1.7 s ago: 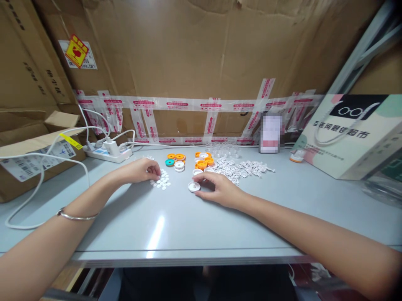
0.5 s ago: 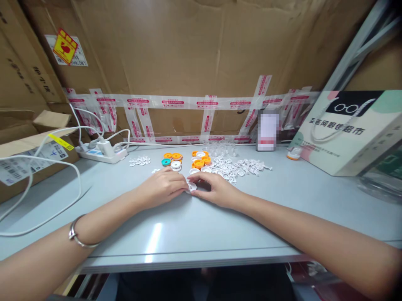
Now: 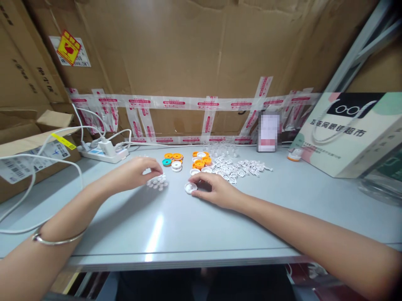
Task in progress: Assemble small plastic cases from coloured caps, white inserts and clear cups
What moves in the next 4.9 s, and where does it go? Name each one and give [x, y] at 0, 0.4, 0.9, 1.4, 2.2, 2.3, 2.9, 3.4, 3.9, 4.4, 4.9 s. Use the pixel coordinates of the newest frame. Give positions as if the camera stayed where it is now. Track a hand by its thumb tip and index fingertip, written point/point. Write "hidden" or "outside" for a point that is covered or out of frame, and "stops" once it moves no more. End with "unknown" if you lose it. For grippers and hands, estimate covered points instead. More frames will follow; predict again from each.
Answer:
orange round plastic cap: [197, 160] [197, 160] [197, 160] [197, 160] [197, 160] [197, 160] [197, 160] [197, 160] [197, 160] [197, 158] [199, 172]
small white plastic insert: hidden hidden hidden [167, 178] [196, 181] [194, 185] [191, 190] [191, 191] hidden hidden hidden
left hand: [161, 174]/[163, 177] [161, 181]/[162, 182] [163, 180]/[164, 181] [170, 177]/[169, 178] [194, 196]/[190, 186] [193, 195]/[190, 187] [191, 196]/[193, 185] [191, 196]/[192, 185] [191, 199]/[193, 188] [191, 198]/[194, 188] [192, 188]/[192, 178]
right hand: [194, 193]/[189, 185] [193, 192]/[189, 187] [193, 193]/[190, 187] [193, 189]/[191, 178] [199, 182]/[195, 183] [199, 184]/[195, 186] [199, 191]/[193, 194] [200, 192]/[193, 196] [210, 162]/[205, 161] [201, 161]/[202, 162] [200, 168]/[201, 171]

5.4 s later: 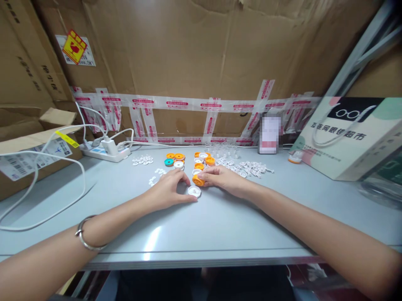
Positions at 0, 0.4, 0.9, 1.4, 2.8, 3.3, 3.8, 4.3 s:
orange round plastic cap: [199, 181] [196, 182] [193, 185] [193, 188] [196, 180] [195, 181] [192, 184] [196, 180]
left hand: [197, 199]/[190, 187] [197, 197]/[190, 189] [198, 194]/[189, 190] [197, 196]/[190, 191] [189, 194]/[192, 191] [197, 193]/[192, 186] [199, 191]/[188, 188] [198, 196]/[189, 188]
right hand: [197, 176]/[196, 181] [195, 179]/[195, 188] [193, 186]/[191, 189] [194, 192]/[189, 186] [196, 180]/[193, 175] [195, 181]/[191, 180] [191, 185]/[189, 184] [194, 179]/[192, 179]

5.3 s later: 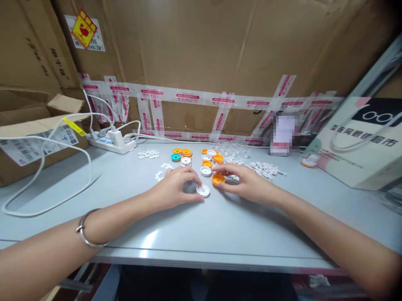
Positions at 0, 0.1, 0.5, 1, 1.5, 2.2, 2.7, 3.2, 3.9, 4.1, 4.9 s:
left hand: [205, 198]/[203, 187] [204, 196]/[203, 188] [203, 195]/[204, 191] [203, 195]/[203, 190] [199, 190]/[201, 196] [198, 189]/[201, 192] [200, 192]/[201, 194] [201, 197]/[202, 190] [207, 199]/[205, 187] [207, 199]/[204, 182] [207, 201]/[206, 185]
right hand: [217, 184]/[209, 173] [221, 187]/[211, 175] [208, 197]/[202, 186] [205, 201]/[201, 189] [203, 201]/[202, 191] [204, 202]/[202, 188] [204, 202]/[204, 189] [204, 201]/[203, 188] [203, 206]/[207, 186] [209, 191]/[206, 189] [211, 193]/[209, 193]

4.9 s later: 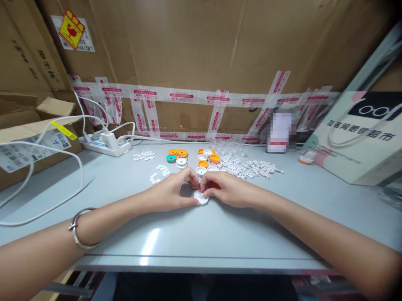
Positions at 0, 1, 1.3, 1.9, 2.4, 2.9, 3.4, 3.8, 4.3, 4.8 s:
orange round plastic cap: [214, 186] [214, 186] [214, 186] [214, 186] [214, 186] [214, 186] [221, 195] stops
small white plastic insert: hidden hidden [201, 184] [200, 193] hidden hidden hidden hidden hidden hidden
left hand: [201, 203]/[200, 186] [202, 203]/[200, 188] [202, 203]/[201, 189] [199, 201]/[199, 197] [199, 202]/[194, 205] [198, 201]/[194, 204] [197, 199]/[198, 196] [197, 200]/[196, 194] [196, 200]/[192, 201] [195, 201]/[191, 202]
right hand: [206, 195]/[203, 194] [204, 196]/[205, 193] [202, 198]/[203, 188] [205, 193]/[203, 194] [207, 194]/[202, 196] [205, 193]/[202, 195] [209, 194]/[205, 191] [202, 200]/[198, 195] [201, 200]/[202, 201] [201, 200]/[203, 204]

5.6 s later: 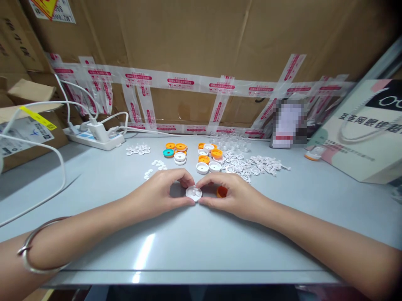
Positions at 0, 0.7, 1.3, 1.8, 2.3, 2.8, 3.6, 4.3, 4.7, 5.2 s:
white round plastic cap: [194, 194] [199, 185] [202, 185] [201, 182] [203, 189] [202, 191] [205, 188] [203, 186] [202, 186] [200, 185]
left hand: [194, 199]/[193, 191] [194, 198]/[200, 179] [199, 195]/[203, 177] [198, 194]/[206, 175] [197, 188]/[202, 185] [195, 191]/[196, 191] [193, 193]/[203, 192] [199, 183]/[193, 180] [199, 184]/[192, 177] [199, 183]/[189, 174]
right hand: [202, 200]/[196, 192] [203, 187]/[202, 177] [201, 187]/[203, 177] [206, 177]/[206, 174] [204, 184]/[202, 175] [202, 188]/[201, 181] [205, 185]/[204, 177] [208, 181]/[210, 173] [199, 192]/[204, 179] [203, 181]/[206, 171]

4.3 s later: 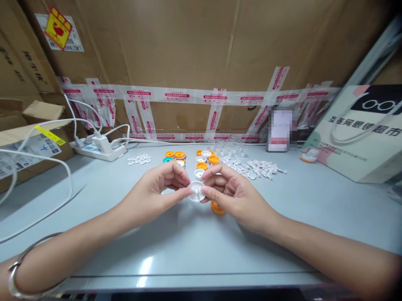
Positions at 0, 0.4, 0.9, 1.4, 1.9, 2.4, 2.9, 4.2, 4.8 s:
white round plastic cap: [197, 191] [196, 192] [194, 191] [193, 196] [194, 189] [191, 198] [192, 204] stops
orange round plastic cap: [219, 207] [219, 207] [219, 207] [219, 207] [219, 207] [219, 207] [213, 181] [188, 190] [190, 194]
left hand: [194, 189]/[189, 187] [194, 190]/[188, 184] [194, 189]/[185, 181] [195, 195]/[181, 186] [193, 190]/[190, 179] [194, 208]/[196, 196] [196, 203]/[199, 179] [192, 192]/[188, 191] [191, 200]/[192, 190]
right hand: [201, 187]/[204, 180] [194, 197]/[199, 185] [197, 187]/[201, 178] [197, 192]/[202, 184] [198, 185]/[203, 180] [211, 191]/[211, 181] [217, 184]/[206, 181] [193, 214]/[198, 188] [189, 212]/[197, 184]

